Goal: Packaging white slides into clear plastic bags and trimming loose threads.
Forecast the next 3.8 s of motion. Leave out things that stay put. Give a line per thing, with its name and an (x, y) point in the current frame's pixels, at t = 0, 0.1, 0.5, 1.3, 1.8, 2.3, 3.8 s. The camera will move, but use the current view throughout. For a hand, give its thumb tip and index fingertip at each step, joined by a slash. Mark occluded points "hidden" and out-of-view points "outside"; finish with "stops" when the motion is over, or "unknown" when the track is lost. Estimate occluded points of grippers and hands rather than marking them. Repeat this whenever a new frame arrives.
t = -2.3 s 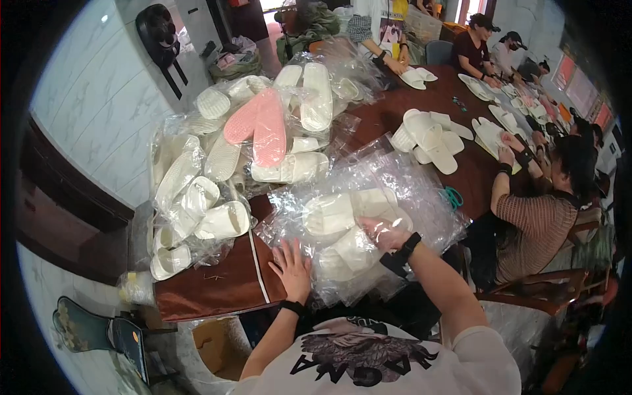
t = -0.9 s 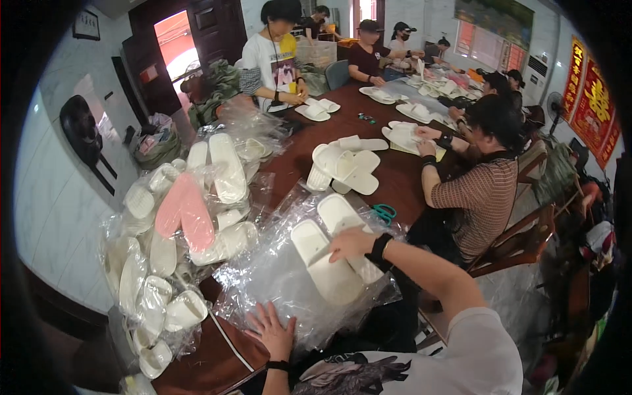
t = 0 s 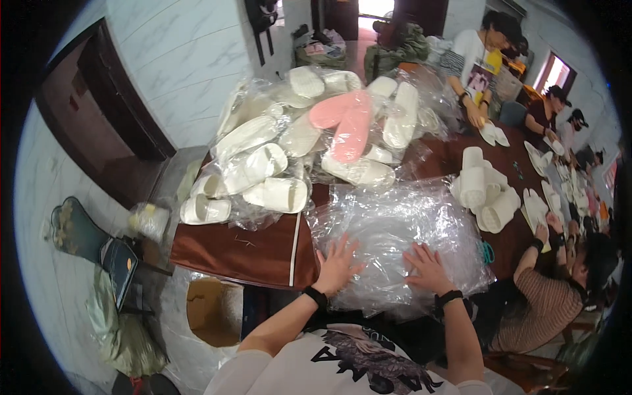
pair of white slides: (267, 182) (267, 182) (265, 184) (395, 244) (388, 245) (385, 245) (375, 251)
clear plastic bag: (265, 193) (265, 193) (262, 189) (399, 243) (396, 247) (397, 246) (378, 260)
left hand: (359, 269)/(354, 243) (340, 242)/(334, 220) (272, 169)/(267, 167) (344, 245)/(350, 235) (346, 267)/(347, 257) (347, 265)/(342, 256) (333, 245)/(340, 240)
right hand: (407, 283)/(406, 256) (407, 281)/(405, 254) (409, 280)/(407, 254) (405, 280)/(413, 253) (442, 259)/(444, 249) (432, 234)/(432, 234) (420, 243)/(422, 244)

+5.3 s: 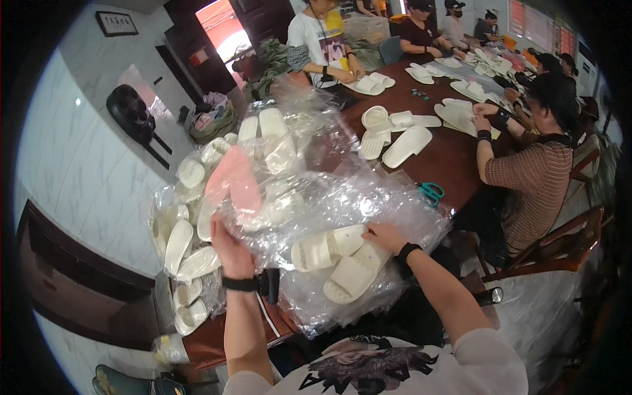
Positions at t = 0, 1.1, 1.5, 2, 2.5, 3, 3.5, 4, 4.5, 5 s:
pair of white slides: (343, 261) (373, 228) (391, 209) (384, 135) (405, 156) stops
pair of pink slides: (233, 183) (233, 183) (233, 183) (233, 183) (234, 182) (281, 227) (324, 274) stops
clear plastic bag: (281, 183) (314, 263) (320, 253) (320, 253) (320, 253) hidden hidden hidden hidden hidden
clear plastic bag: (236, 179) (236, 179) (236, 179) (236, 179) (239, 178) (284, 226) (331, 266) (340, 261) stops
left hand: (219, 216)/(221, 209) (288, 280)/(274, 264) (314, 293)/(303, 276) (283, 279)/(275, 259) (234, 213)/(237, 190) (220, 227)/(230, 219) (296, 276)/(283, 269) (291, 280)/(283, 271) stops
right hand: (363, 235)/(370, 233) (415, 202)/(417, 200) (414, 186)/(420, 185) (390, 170)/(387, 148) (367, 279)/(354, 259) (368, 272)/(353, 254) (361, 225)/(356, 217) (394, 216)/(394, 211) (402, 216)/(399, 202) (366, 237)/(367, 228)

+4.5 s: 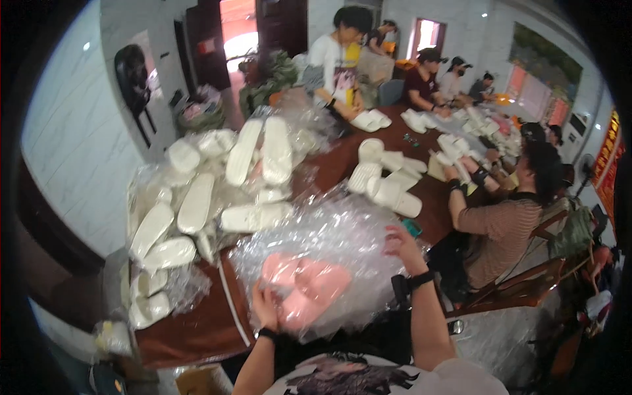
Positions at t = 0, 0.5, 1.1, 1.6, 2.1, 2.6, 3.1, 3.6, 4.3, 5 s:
pair of pink slides: (304, 286) (302, 285) (300, 285) (302, 286) (309, 285) (308, 287) (395, 214) (341, 265) (339, 266) (384, 185)
clear plastic bag: (321, 276) (321, 277) (318, 279) (313, 280) (317, 279) (309, 283) (314, 274) (312, 275) (312, 275) hidden
left hand: (268, 290)/(261, 280) (266, 288)/(260, 278) (264, 285)/(255, 276) (261, 288)/(254, 277) (267, 288)/(262, 279) (266, 290)/(261, 279) (260, 289)/(255, 281) (259, 290)/(251, 283) (288, 323)/(274, 296) (294, 316)/(279, 290)
right hand: (389, 244)/(387, 231) (352, 257)/(354, 250) (361, 253)/(360, 260) (342, 251)/(349, 261) (354, 253)/(350, 256) (335, 278)/(339, 275) (422, 222)/(422, 220) (367, 267)/(373, 267) (366, 266)/(370, 267) (345, 267)/(334, 250)

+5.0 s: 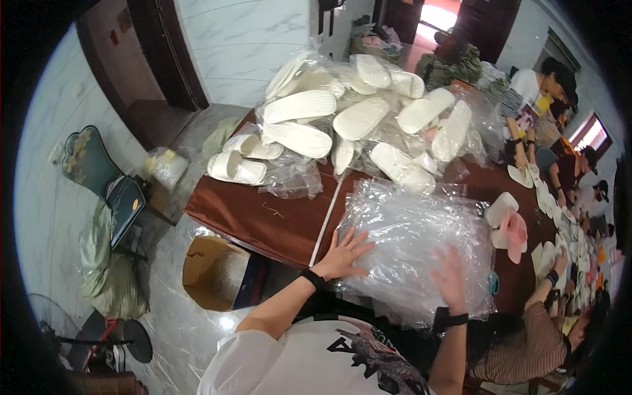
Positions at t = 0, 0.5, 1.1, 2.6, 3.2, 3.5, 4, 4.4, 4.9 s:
pair of white slides: (242, 160) (239, 162) (275, 193) (293, 193) stops
clear plastic bag: (267, 170) (263, 169) (298, 193) (307, 195) stops
stack of clear plastic bags: (415, 252) (415, 252) (415, 252) (415, 252) (415, 252) (415, 252) (417, 254) (428, 255) (437, 258)
left hand: (363, 274)/(372, 244) (283, 182)/(281, 178) (345, 187)/(345, 169) (326, 195)/(333, 171) (366, 228)/(364, 233) (373, 247)/(377, 228) (358, 256)/(360, 233) (379, 261)/(379, 241) (398, 249)/(399, 223)
right hand: (436, 271)/(441, 250) (413, 282)/(414, 265) (409, 282)/(410, 263) (479, 273)/(472, 267) (459, 264)/(473, 253) (428, 279)/(440, 261) (420, 299)/(429, 280) (434, 302)/(433, 285) (453, 327)/(454, 323)

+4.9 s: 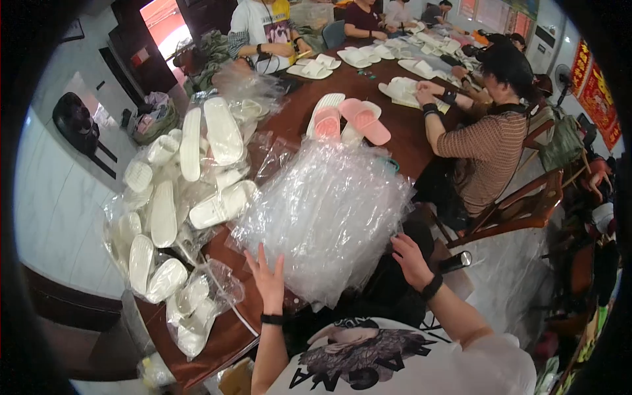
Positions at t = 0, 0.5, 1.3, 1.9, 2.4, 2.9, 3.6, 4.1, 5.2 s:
stack of clear plastic bags: (321, 217) (321, 218) (325, 217) (322, 214) (336, 200) (354, 180) (350, 197) (360, 175) (332, 175)
bunch of loose clear plastic bags: (245, 87) (245, 87) (245, 87) (245, 87) (245, 87) (252, 85) (236, 68) (354, 105) (314, 140)
left hand: (282, 258)/(260, 244) (286, 264)/(266, 251) (284, 260)/(262, 248) (286, 263)/(265, 252) (248, 256)/(246, 250) (249, 91)/(251, 66) (217, 74)/(215, 71) (344, 163)/(361, 146) (286, 189)/(288, 173)
right hand: (395, 239)/(396, 232) (381, 228)/(388, 217) (360, 236)/(351, 237) (349, 233)/(344, 230) (369, 214)/(364, 214) (405, 192)/(399, 194) (387, 208)/(387, 210) (377, 202)/(372, 199) (358, 168)/(353, 161)

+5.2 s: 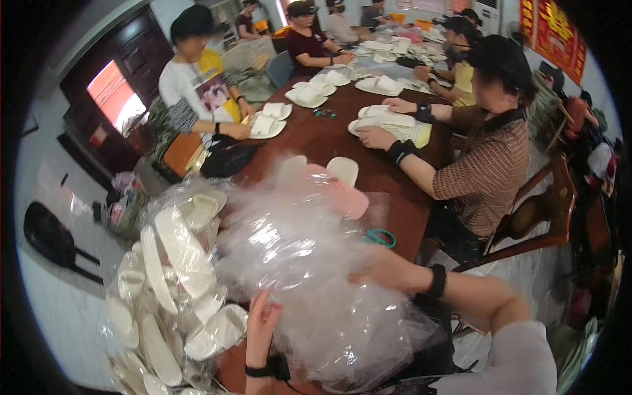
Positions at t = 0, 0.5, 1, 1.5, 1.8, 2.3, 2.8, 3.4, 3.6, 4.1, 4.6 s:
pair of white slides: outside outside outside outside outside outside (293, 373) (299, 359) (299, 359) (294, 372) (348, 297)
clear plastic bag: outside outside outside outside outside outside (298, 367) (300, 353) (299, 359) (292, 362) (294, 368)
stack of clear plastic bags: (321, 286) (286, 94) (286, 129) (289, 243) stops
bunch of loose clear plastic bags: (286, 242) (277, 74) hidden hidden hidden hidden hidden hidden hidden hidden hidden
left hand: (273, 311)/(268, 290) (336, 315)/(315, 291) (361, 320)/(336, 284) (289, 367)/(255, 355) outside (270, 390)/(268, 387) (273, 385)/(256, 375) (276, 381)/(257, 371) (276, 380)/(257, 370) (292, 394)/(274, 384) (292, 393)/(271, 387)
right hand: (352, 275)/(343, 264) (336, 65)/(333, 64) (227, 183)/(229, 181) (384, 63)/(378, 61) (291, 297)/(278, 304) (306, 366)/(299, 366) (316, 337)/(313, 324) (323, 309)/(323, 303) (322, 342)/(312, 337) (299, 377)/(288, 368) (356, 295)/(349, 294)

